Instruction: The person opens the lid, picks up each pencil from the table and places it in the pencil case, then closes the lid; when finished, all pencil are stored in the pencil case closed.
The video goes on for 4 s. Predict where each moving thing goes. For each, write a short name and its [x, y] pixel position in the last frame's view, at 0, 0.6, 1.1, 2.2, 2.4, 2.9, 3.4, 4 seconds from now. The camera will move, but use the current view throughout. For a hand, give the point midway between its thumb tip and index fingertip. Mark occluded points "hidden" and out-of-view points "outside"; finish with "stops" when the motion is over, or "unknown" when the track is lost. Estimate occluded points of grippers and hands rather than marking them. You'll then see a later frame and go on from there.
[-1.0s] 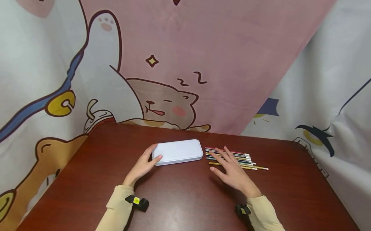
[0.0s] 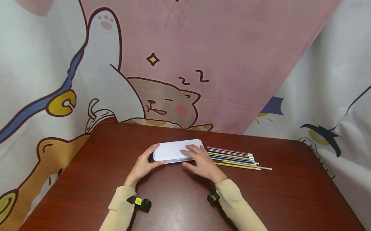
right hand: [186, 158] [187, 155] [187, 154] [188, 152] [191, 154] [196, 147] [203, 131] [206, 126]

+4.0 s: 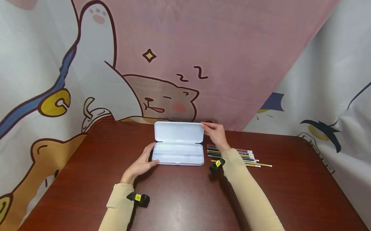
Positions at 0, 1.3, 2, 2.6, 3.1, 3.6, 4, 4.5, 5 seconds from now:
yellow pencil: [238, 164] [238, 164] [238, 164] [238, 164] [236, 165] [237, 165] [235, 168] [231, 170] [224, 168]
right hand: [206, 124] [230, 142] [255, 157] [260, 164] [262, 167] [266, 171] [263, 171] [260, 169] [252, 164]

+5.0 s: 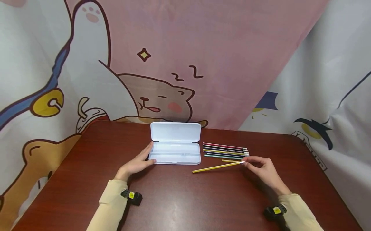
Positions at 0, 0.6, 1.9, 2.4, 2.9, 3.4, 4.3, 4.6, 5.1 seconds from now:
yellow pencil: [219, 167] [202, 159] [175, 149] stops
right hand: [247, 163] [230, 157] [200, 149] [210, 150] [239, 155] [262, 159] [268, 167] [266, 168] [261, 166]

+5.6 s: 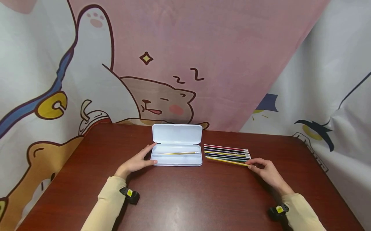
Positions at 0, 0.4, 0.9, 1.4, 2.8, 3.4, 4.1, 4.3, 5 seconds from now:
yellow pencil: [231, 162] [223, 158] [209, 154] [196, 154] [177, 153] stops
right hand: [252, 165] [242, 160] [230, 155] [217, 154] [199, 153] [216, 156] [238, 159] [241, 159] [247, 162]

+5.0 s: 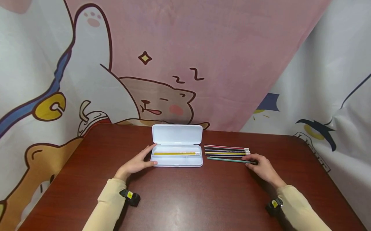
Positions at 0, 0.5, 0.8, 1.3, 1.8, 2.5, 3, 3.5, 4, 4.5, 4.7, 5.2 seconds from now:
green pencil: [232, 160] [228, 162] [227, 158] [219, 152] [202, 151] [182, 151] [178, 152] stops
right hand: [248, 162] [245, 163] [244, 160] [236, 153] [220, 152] [199, 151] [194, 152] [198, 150] [207, 151] [220, 154] [227, 154] [244, 157]

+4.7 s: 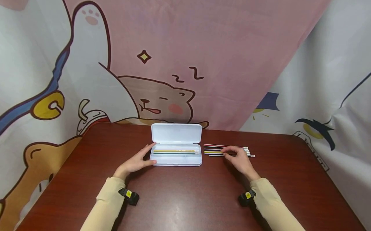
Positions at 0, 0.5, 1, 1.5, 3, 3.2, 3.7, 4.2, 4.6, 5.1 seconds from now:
black pencil: [232, 156] [232, 156] [232, 156] [232, 156] [231, 152] [228, 149] [210, 144] [191, 147] [179, 148] [177, 148]
right hand: [227, 153] [243, 156] [256, 156] [256, 157] [255, 150] [253, 146] [234, 142] [215, 144] [202, 145] [200, 146]

